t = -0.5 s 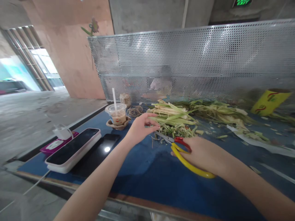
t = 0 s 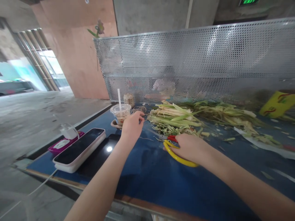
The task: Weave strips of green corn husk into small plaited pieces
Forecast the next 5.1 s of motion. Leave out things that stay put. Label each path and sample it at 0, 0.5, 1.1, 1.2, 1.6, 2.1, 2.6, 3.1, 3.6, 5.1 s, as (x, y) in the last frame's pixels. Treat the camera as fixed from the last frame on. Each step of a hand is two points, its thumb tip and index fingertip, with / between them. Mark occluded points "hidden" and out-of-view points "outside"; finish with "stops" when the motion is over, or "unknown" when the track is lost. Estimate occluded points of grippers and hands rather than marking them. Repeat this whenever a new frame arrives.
red and yellow handled scissors: (172, 146) (252, 170) (267, 173) stops
short piece of twine: (145, 135) hidden hidden hidden hidden (137, 132) stops
green corn husk: hidden hidden (180, 108) (180, 108) (183, 104) (188, 110) (194, 124) (197, 148) (207, 159) (201, 166)
left hand: (143, 121)/(147, 116) (149, 134)/(150, 136) (140, 134)/(144, 134) (139, 132)/(142, 133) (149, 126)/(148, 127) (184, 126)/(181, 119) (192, 129)/(193, 134) (201, 131)/(192, 132) (200, 132)/(191, 134) (192, 140)/(190, 142)
right hand: (168, 145)/(181, 152) (240, 165)/(263, 192) (186, 118)/(179, 116) (183, 117)/(177, 116) (183, 100)/(179, 100) (188, 106)/(189, 105) (197, 123)/(199, 119) (198, 128)/(197, 123) (196, 130)/(197, 133) (190, 138)/(193, 145)

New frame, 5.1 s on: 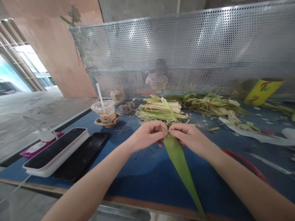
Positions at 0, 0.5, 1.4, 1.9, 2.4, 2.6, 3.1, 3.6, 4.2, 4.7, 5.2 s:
green corn husk: (178, 158) (181, 157) (165, 151) (165, 149) (166, 144) (167, 142) (169, 139) (169, 137) (179, 134) (137, 117) (146, 124)
left hand: (171, 133)/(169, 136) (170, 132)/(169, 132) (170, 129)/(167, 129) (166, 128)/(165, 132) (173, 133)/(171, 125) (172, 133)/(168, 132) (173, 135)/(171, 126) (172, 135)/(165, 133) (172, 142)/(165, 141) (144, 139)/(135, 137) (148, 134)/(142, 132)
right hand: (170, 131)/(172, 139) (169, 127)/(171, 133) (168, 128)/(172, 129) (170, 126)/(178, 130) (173, 121)/(179, 123) (174, 121)/(179, 122) (179, 115)/(187, 118) (180, 115)/(188, 117) (196, 108)/(203, 110) (218, 101)/(225, 103) (219, 103)/(223, 102)

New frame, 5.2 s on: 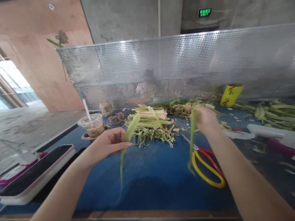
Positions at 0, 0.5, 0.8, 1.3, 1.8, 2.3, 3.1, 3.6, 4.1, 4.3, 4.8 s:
green corn husk: (129, 135) (157, 140) (156, 148) (145, 146) (130, 147) (135, 149) (137, 155) (152, 156) (145, 159) stops
green corn husk strip: (192, 135) (189, 151) (186, 153) (182, 154) (173, 157) (157, 159) (135, 158) (150, 158) (140, 163) stops
pale green corn husk: (154, 114) (154, 114) (154, 114) (154, 114) (154, 114) (154, 114) (154, 114) (156, 117) (155, 102) (150, 111) (150, 148)
left hand: (131, 144)/(126, 143) (160, 152)/(156, 147) (159, 133)/(160, 142) (152, 133)/(146, 140) (138, 136)/(136, 137) (145, 135)/(151, 134) (152, 145)/(154, 146) (149, 158)/(152, 158) (152, 146)/(151, 144) (141, 128)/(139, 125) (143, 129)/(142, 135)
right hand: (192, 109)/(195, 109) (162, 124)/(162, 128) (158, 129)/(164, 134) (156, 131)/(163, 135) (160, 127)/(156, 125) (155, 134)/(153, 131) (153, 134)/(156, 133) (164, 122)/(163, 122) (154, 107)/(155, 107) (147, 112)/(147, 115) (146, 135)/(150, 145)

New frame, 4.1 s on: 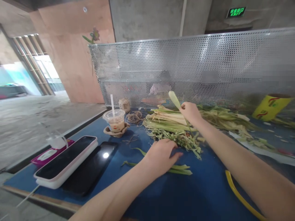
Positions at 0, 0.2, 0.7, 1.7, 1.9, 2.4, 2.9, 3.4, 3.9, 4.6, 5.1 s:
pale green corn husk: (178, 104) (176, 114) (180, 157) (180, 162) (200, 165) (195, 163) (195, 163) (195, 155) (192, 152) (186, 154) (155, 127)
left hand: (182, 154)/(178, 151) (173, 131)/(168, 128) (175, 133)/(172, 140) (185, 144)/(179, 149) (190, 149)/(184, 149) (190, 150)/(186, 149) (186, 148)/(180, 154) (183, 146)/(182, 151) (190, 152)/(183, 151) (184, 146)/(182, 146) (166, 123)/(155, 126)
right hand: (179, 110)/(179, 110) (176, 115)/(175, 117) (181, 142)/(185, 153) (186, 155)/(181, 147) (187, 150)/(183, 148) (187, 149)/(189, 153) (187, 149)/(192, 154) (191, 140)/(191, 145) (188, 152)/(187, 150) (200, 132)/(199, 132) (237, 120)/(238, 119)

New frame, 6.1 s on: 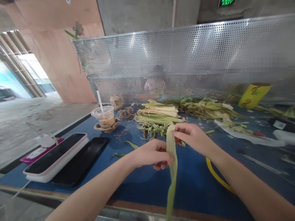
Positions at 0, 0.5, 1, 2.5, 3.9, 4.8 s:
green corn husk: (134, 145) (134, 145) (134, 145) (163, 144) (166, 143) (167, 144)
pale green corn husk: (172, 155) (168, 156) (168, 157) (169, 163) stops
left hand: (175, 160)/(171, 160) (168, 135)/(164, 141) (167, 139)/(163, 141) (166, 138)/(167, 123) (164, 137)/(166, 136) (164, 131)/(162, 134)
right hand: (171, 133)/(174, 139) (168, 138)/(172, 143) (169, 139)/(172, 143) (168, 134)/(168, 136) (167, 133)/(174, 142) (168, 133)/(171, 139)

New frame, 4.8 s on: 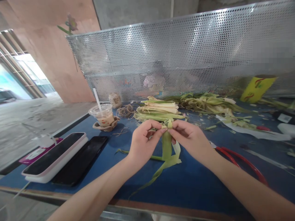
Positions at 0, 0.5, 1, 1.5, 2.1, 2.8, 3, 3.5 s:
green corn husk: (167, 141) (164, 138) (168, 132) (169, 134) (173, 128) (153, 129) (154, 128) (145, 121)
narrow green corn husk strip: hidden hidden hidden hidden hidden (245, 91) (194, 106) (165, 127)
left hand: (164, 128)/(161, 131) (166, 130)/(163, 126) (167, 134)/(163, 114) (165, 134)/(166, 123) (165, 136)/(170, 121) (147, 132)/(153, 126) (157, 133)/(157, 137) (147, 122)/(146, 126)
right hand: (168, 131)/(171, 136) (168, 130)/(168, 133) (172, 124)/(170, 126) (170, 127)/(171, 130) (173, 123)/(172, 126) (263, 86)/(274, 90) (200, 103)/(205, 102) (168, 129)/(167, 127)

